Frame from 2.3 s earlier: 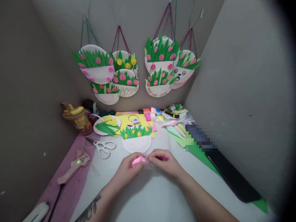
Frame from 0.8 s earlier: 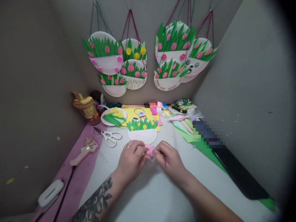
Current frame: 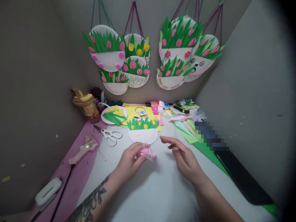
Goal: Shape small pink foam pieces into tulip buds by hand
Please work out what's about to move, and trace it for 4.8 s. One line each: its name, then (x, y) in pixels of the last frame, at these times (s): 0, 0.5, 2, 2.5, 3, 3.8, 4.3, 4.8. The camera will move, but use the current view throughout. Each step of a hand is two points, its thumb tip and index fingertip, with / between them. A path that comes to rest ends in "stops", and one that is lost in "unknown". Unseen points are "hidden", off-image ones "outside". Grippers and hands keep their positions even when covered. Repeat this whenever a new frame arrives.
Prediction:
clear bag of pink foam clay: (147, 153) (149, 154) (152, 162) (151, 159) (148, 156) hidden hidden hidden
thin magenta sculpting tool: (169, 153) (159, 153) hidden hidden hidden (154, 152) (154, 152) (161, 146)
pink foam clay lump: hidden hidden hidden (162, 155) (174, 148) (152, 155) stops
left hand: (147, 154)/(150, 149) (150, 158)/(150, 147) (153, 162)/(154, 163) (153, 162)/(155, 160) (152, 158)/(153, 156) (149, 157)/(150, 149) (144, 148)/(144, 146) (142, 146)/(144, 149)
right hand: (173, 147)/(163, 142) (165, 154)/(159, 154) (159, 159)/(163, 164) (163, 154)/(166, 161) (173, 148)/(172, 153) (160, 157)/(154, 156) (161, 153)/(156, 152) (166, 149)/(163, 148)

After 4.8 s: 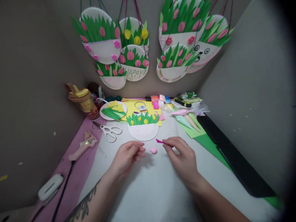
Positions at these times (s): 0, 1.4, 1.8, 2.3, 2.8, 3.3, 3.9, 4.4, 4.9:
thin magenta sculpting tool: (161, 142) (156, 151) (153, 151) (152, 150) (151, 151) (152, 147) (150, 150) (151, 149) (158, 153)
tiny pink foam bud: hidden (151, 155) (145, 149) (144, 149) (145, 149) (144, 147) (145, 148) (145, 147) (146, 150)
left hand: (140, 142)/(143, 145) (152, 155)/(149, 147) (148, 151)/(144, 144) (147, 150)/(142, 144) (146, 151)/(144, 146) (146, 148)/(142, 143) (147, 148)/(150, 150) (146, 147)/(147, 145) (149, 151)/(146, 152)
right hand: (166, 145)/(163, 143) (154, 155)/(148, 148) (155, 155)/(153, 155) (156, 152)/(150, 151) (158, 154)/(152, 149) (158, 151)/(152, 149) (153, 152)/(150, 153) (155, 150)/(151, 152) (155, 153)/(150, 151)

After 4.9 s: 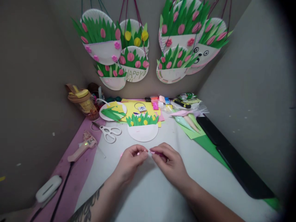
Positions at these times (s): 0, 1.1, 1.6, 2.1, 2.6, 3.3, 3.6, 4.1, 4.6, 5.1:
clear bag of pink foam clay: hidden (132, 158) (140, 161) (139, 154) (144, 152) (146, 160) (146, 163) (150, 158) (164, 142) (185, 139)
thin magenta sculpting tool: (158, 154) (158, 154) (151, 158) (155, 157) (161, 153) (159, 157) (157, 158) (158, 158) (181, 139) (175, 137)
left hand: (149, 152)/(146, 153) (130, 160)/(131, 156) (141, 161)/(141, 158) (140, 155)/(139, 153) (144, 153)/(141, 145) (144, 153)/(145, 157) (144, 154)/(145, 158) (144, 155)/(146, 157) (139, 145)/(140, 137) (139, 145)/(139, 146)
right hand: (155, 154)/(150, 152) (150, 154)/(149, 154) (149, 158)/(145, 158) (153, 156)/(142, 151) (152, 151)/(153, 157) (151, 155)/(151, 159) (149, 155)/(149, 160) (150, 156)/(149, 160) (171, 136)/(170, 139) (169, 134)/(168, 131)

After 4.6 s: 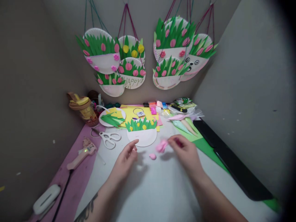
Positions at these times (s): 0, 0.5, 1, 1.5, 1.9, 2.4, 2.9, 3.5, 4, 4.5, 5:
clear bag of pink foam clay: (162, 146) (182, 143) stops
thin magenta sculpting tool: (179, 143) (173, 141) (157, 147) (156, 148) (164, 150) stops
tiny pink foam bud: hidden hidden (139, 154) (137, 154) (139, 158) (142, 164) (137, 163) hidden hidden hidden (137, 165)
left hand: (138, 150)/(139, 142) (138, 149)/(138, 151) (142, 155)/(139, 151) (138, 151)/(137, 146) (150, 156)/(146, 143) (131, 142)/(146, 141) (125, 143)/(142, 138) (124, 143)/(141, 138) (126, 143)/(141, 138) (129, 143)/(143, 139) (126, 142)/(142, 138)
right hand: (169, 140)/(168, 143) (168, 138)/(166, 135) (161, 147)/(159, 149) (161, 148)/(159, 150) (152, 159)/(147, 157) (147, 167)/(140, 164) (139, 181)/(135, 162) (142, 186)/(134, 170) (142, 175)/(137, 169) (144, 170)/(137, 161) (140, 179)/(135, 164)

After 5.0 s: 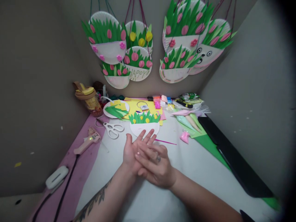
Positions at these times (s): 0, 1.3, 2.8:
tiny pink foam bud: (138, 154) hidden (149, 146)
left hand: (128, 132)/(145, 129) (127, 132)/(144, 129) (150, 144)/(152, 149)
right hand: (141, 167)/(137, 153) (143, 178)/(135, 156) (154, 145)/(149, 144)

